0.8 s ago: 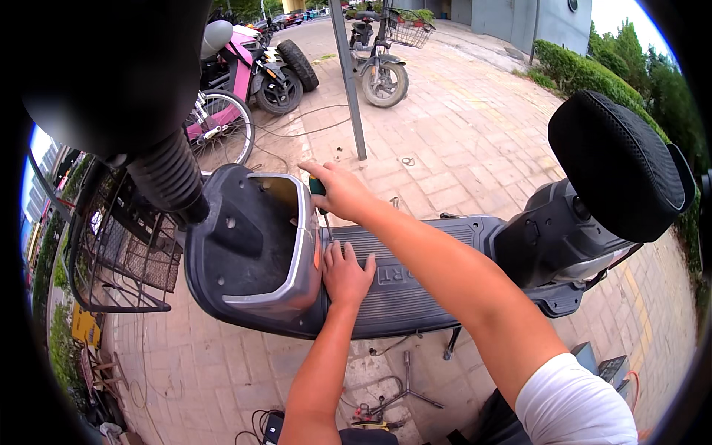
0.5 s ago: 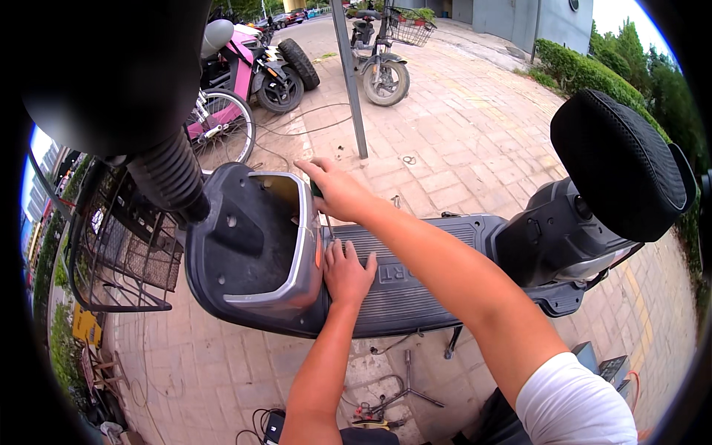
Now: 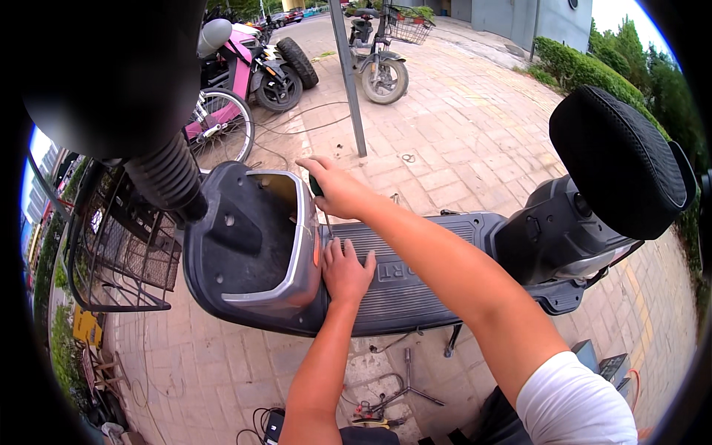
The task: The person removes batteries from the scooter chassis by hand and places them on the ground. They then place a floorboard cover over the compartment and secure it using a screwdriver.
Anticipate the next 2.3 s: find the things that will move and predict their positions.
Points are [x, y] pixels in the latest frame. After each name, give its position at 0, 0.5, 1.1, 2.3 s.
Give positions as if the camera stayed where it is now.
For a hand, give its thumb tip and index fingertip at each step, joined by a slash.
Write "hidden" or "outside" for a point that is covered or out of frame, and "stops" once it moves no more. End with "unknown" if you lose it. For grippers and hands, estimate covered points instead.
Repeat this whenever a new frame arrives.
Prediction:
right hand: [318, 201]/[300, 164] [316, 202]/[296, 168] [314, 200]/[295, 178] [315, 190]/[311, 168]

